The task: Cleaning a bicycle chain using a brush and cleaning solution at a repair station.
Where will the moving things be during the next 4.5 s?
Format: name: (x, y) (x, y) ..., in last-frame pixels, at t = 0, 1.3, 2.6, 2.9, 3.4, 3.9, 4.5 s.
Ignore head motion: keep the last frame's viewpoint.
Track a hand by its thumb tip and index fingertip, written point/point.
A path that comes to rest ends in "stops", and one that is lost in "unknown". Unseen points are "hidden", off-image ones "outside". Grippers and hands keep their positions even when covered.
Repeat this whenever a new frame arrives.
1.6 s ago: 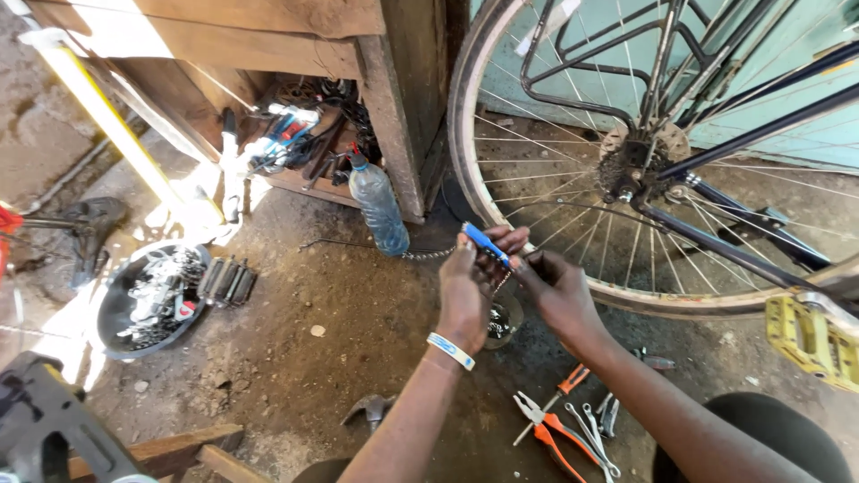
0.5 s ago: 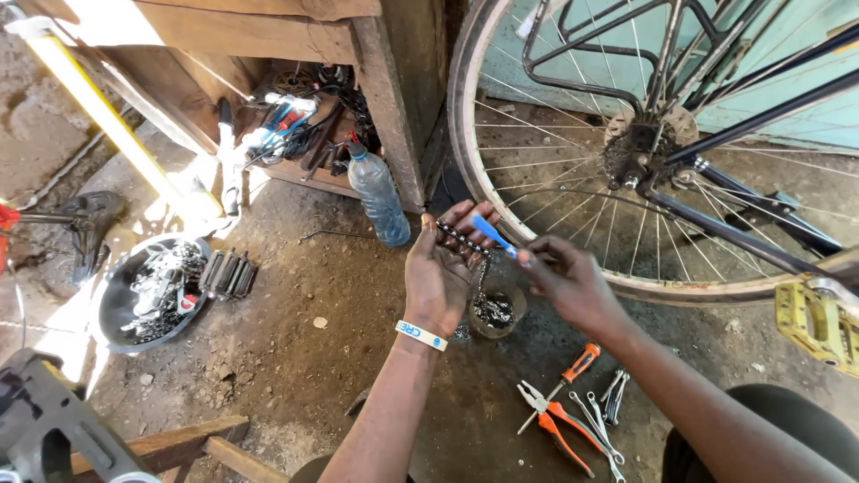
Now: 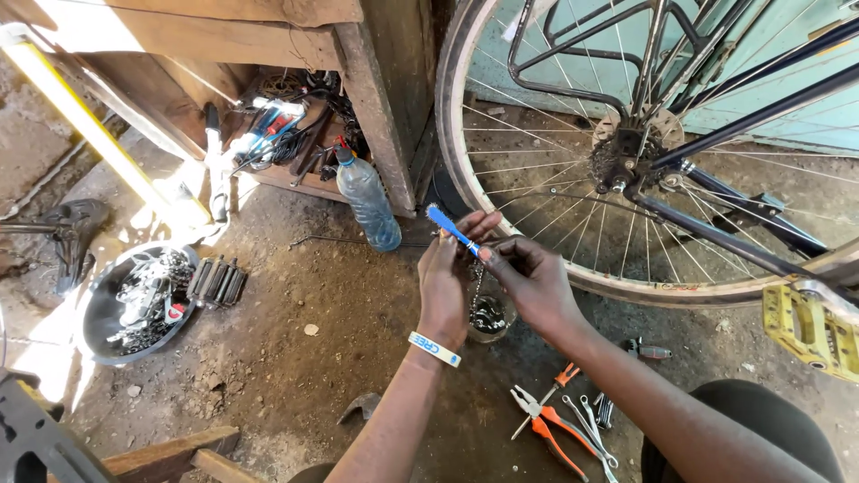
blue toothbrush: (460, 237) (489, 310) (484, 263) (494, 266) (512, 253) (471, 248) (475, 263)
metal bicycle chain: (478, 272) (448, 253) (450, 254) (456, 250) (455, 249) (470, 263) (436, 246)
left hand: (449, 232)/(480, 215) (431, 218)/(461, 209) (411, 219)/(455, 206) (417, 217)/(463, 205) (404, 220)/(448, 205) (442, 229)/(476, 213) (404, 220)/(448, 203)
right hand: (478, 253)/(484, 260) (504, 310)/(515, 312) (508, 273)/(504, 277) (515, 274)/(516, 278) (529, 268)/(521, 265) (489, 258)/(484, 254) (496, 267)/(501, 272)

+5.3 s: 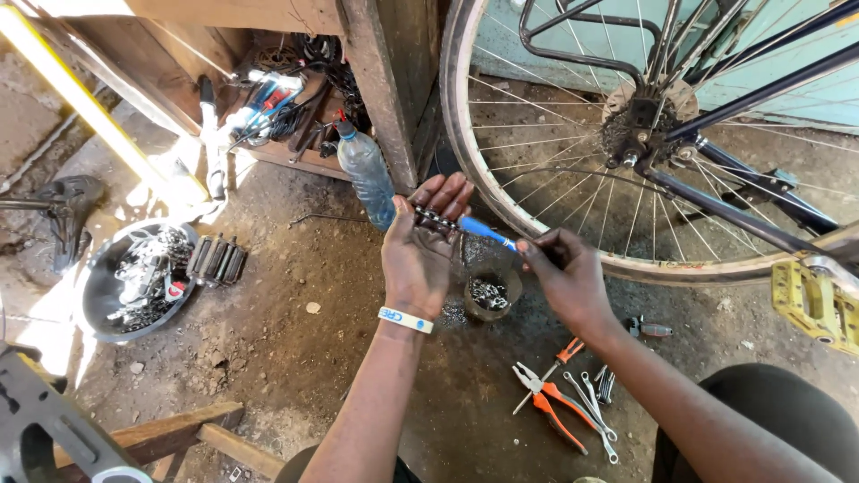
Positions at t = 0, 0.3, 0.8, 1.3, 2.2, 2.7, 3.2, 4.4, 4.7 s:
blue toothbrush: (497, 237) (492, 219) (484, 237) (481, 234) (487, 223) (479, 233) (487, 238) (496, 262) (498, 266)
metal bicycle chain: (443, 221) (469, 220) (452, 219) (470, 239) (469, 226) (466, 235) (444, 222) (441, 212) (429, 218)
left hand: (400, 191)/(445, 175) (423, 190)/(469, 174) (418, 194)/(463, 175) (424, 199)/(473, 184) (435, 195)/(480, 181) (422, 197)/(470, 176) (416, 197)/(463, 178) (430, 191)/(448, 163) (418, 190)/(432, 161)
right hand: (525, 247)/(529, 247) (507, 240)/(494, 243) (503, 248)/(506, 249) (500, 248)/(516, 249) (501, 237)/(502, 241) (492, 250)/(500, 249) (508, 254)/(520, 254) (498, 287)/(500, 289) (522, 267)/(532, 266)

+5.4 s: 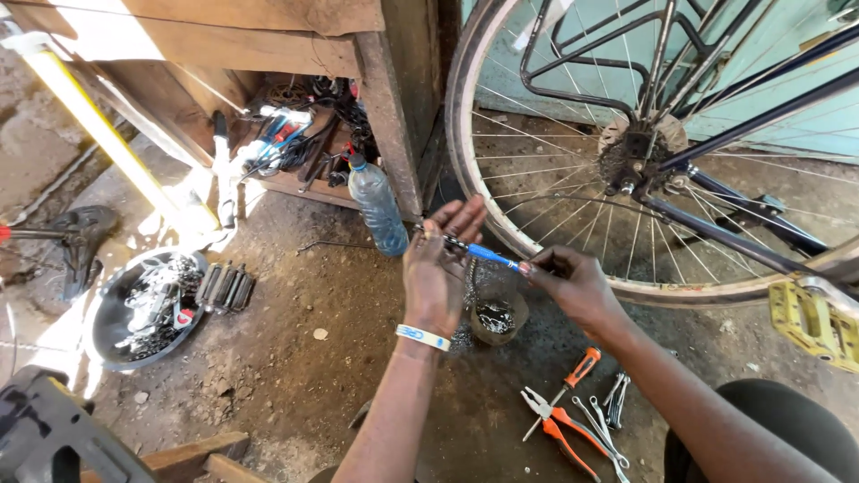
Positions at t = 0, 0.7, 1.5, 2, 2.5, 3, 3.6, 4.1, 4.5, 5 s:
blue toothbrush: (501, 259) (495, 258) (504, 261) (491, 261) (498, 263) (494, 257) (506, 235) (531, 207) (535, 205) (528, 216)
metal bicycle chain: (460, 248) (465, 238) (444, 243) (482, 276) (452, 245) (493, 280) (473, 246) (477, 243) (478, 243) (489, 246)
left hand: (425, 218)/(459, 203) (429, 218)/(466, 203) (403, 223)/(438, 210) (429, 227)/(462, 218) (422, 227)/(451, 219) (434, 229)/(468, 224) (425, 228)/(460, 221) (430, 228)/(458, 220) (433, 230)/(461, 221) (456, 221)/(492, 210)
right hand: (523, 268)/(526, 266) (517, 269)/(527, 267) (528, 275)/(530, 277) (515, 270)/(520, 271) (521, 272)/(525, 276) (521, 268)/(526, 270) (496, 268)/(501, 257) (512, 241)/(515, 242) (514, 239)/(518, 239) (496, 251)/(506, 245)

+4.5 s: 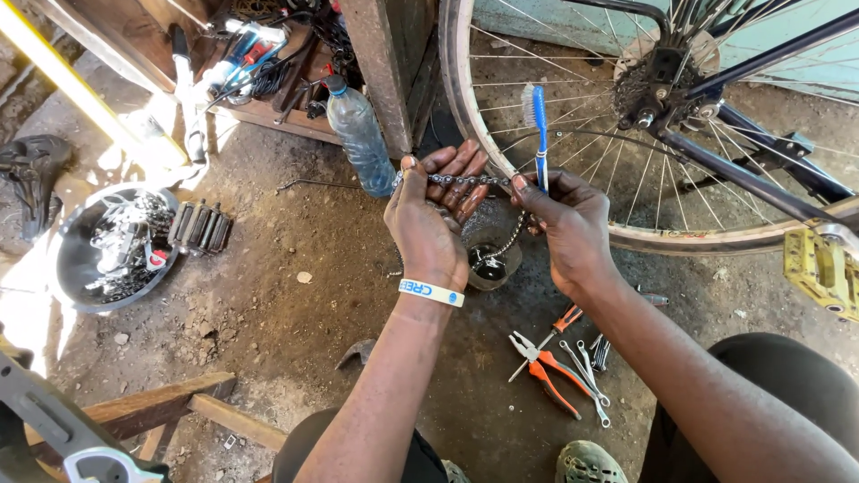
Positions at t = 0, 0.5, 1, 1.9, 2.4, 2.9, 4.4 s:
blue toothbrush: (541, 137) (532, 149) (491, 200) (499, 250) (502, 267) (524, 183) (486, 145)
metal bicycle chain: (472, 180) (485, 183) (456, 171) (447, 170) (445, 169) (460, 174) (475, 158)
left hand: (421, 162)/(454, 153) (449, 152)/(490, 140) (427, 141)/(475, 121) (445, 141)/(462, 112) (420, 142)/(437, 112) (435, 139)/(459, 119) (460, 135)/(482, 97)
right hand: (514, 176)/(518, 177) (493, 189)/(504, 182) (514, 210)/(499, 229) (507, 266)/(511, 263) (522, 255)/(528, 252) (548, 207)/(548, 207) (506, 178)/(496, 178)

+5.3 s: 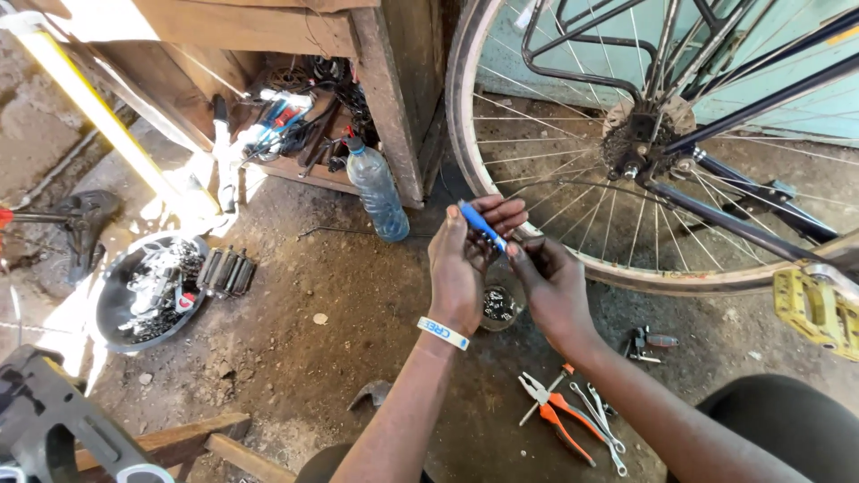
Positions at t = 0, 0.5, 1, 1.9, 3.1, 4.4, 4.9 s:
blue toothbrush: (491, 235) (491, 230) (477, 218) hidden (526, 300) (514, 273) (490, 249)
metal bicycle chain: (479, 246) (488, 246) (472, 225) (459, 203) (584, 119) (457, 245) (476, 250)
left hand: (446, 204)/(492, 193) (443, 199)/(486, 183) (440, 191)/(471, 169) (432, 172)/(469, 145) (577, 33)/outside (429, 221)/(462, 201) (446, 216)/(487, 201)
right hand: (511, 251)/(510, 258) (512, 248)/(513, 256) (496, 239)/(493, 238) (506, 303)/(511, 305) (545, 290)/(555, 280) (546, 271)/(549, 269) (518, 265)/(517, 270)

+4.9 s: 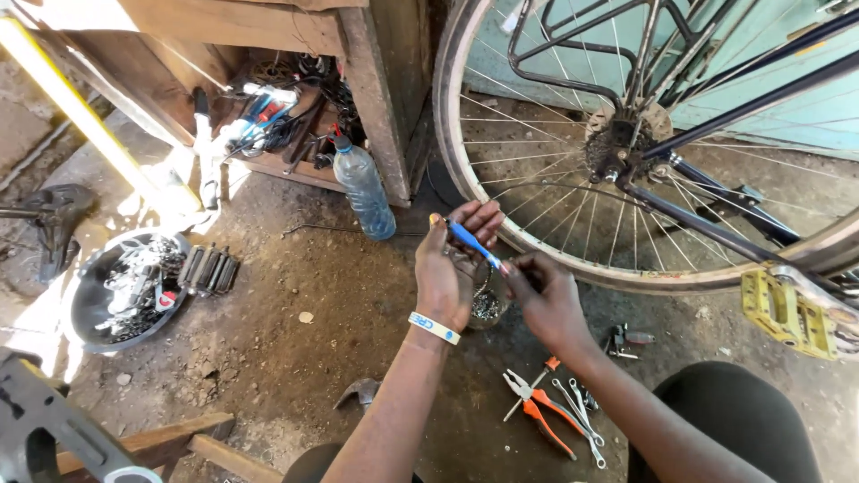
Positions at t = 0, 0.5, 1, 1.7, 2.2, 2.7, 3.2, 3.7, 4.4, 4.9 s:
blue toothbrush: (481, 248) (506, 256) (492, 237) (486, 236) (504, 260) (492, 240) (488, 222) (491, 247) (496, 241) (490, 260)
metal bicycle chain: (467, 250) (471, 235) (475, 234) (482, 257) (462, 228) (484, 250) (500, 256) (482, 251) (476, 232) (455, 232)
left hand: (438, 215)/(478, 202) (451, 214)/(492, 205) (446, 211)/(482, 194) (464, 227)/(503, 211) (439, 208)/(479, 192) (457, 215)/(491, 194) (479, 224)/(518, 210) (449, 215)/(497, 197) (439, 205)/(487, 184) (430, 211)/(478, 185)
right hand: (508, 264)/(507, 270) (529, 274)/(534, 280) (514, 255)/(508, 259) (507, 256)/(509, 264) (526, 279)/(532, 285) (516, 258)/(513, 263) (510, 244)/(505, 252) (516, 269)/(514, 274) (515, 265)/(509, 265) (514, 274)/(510, 280)

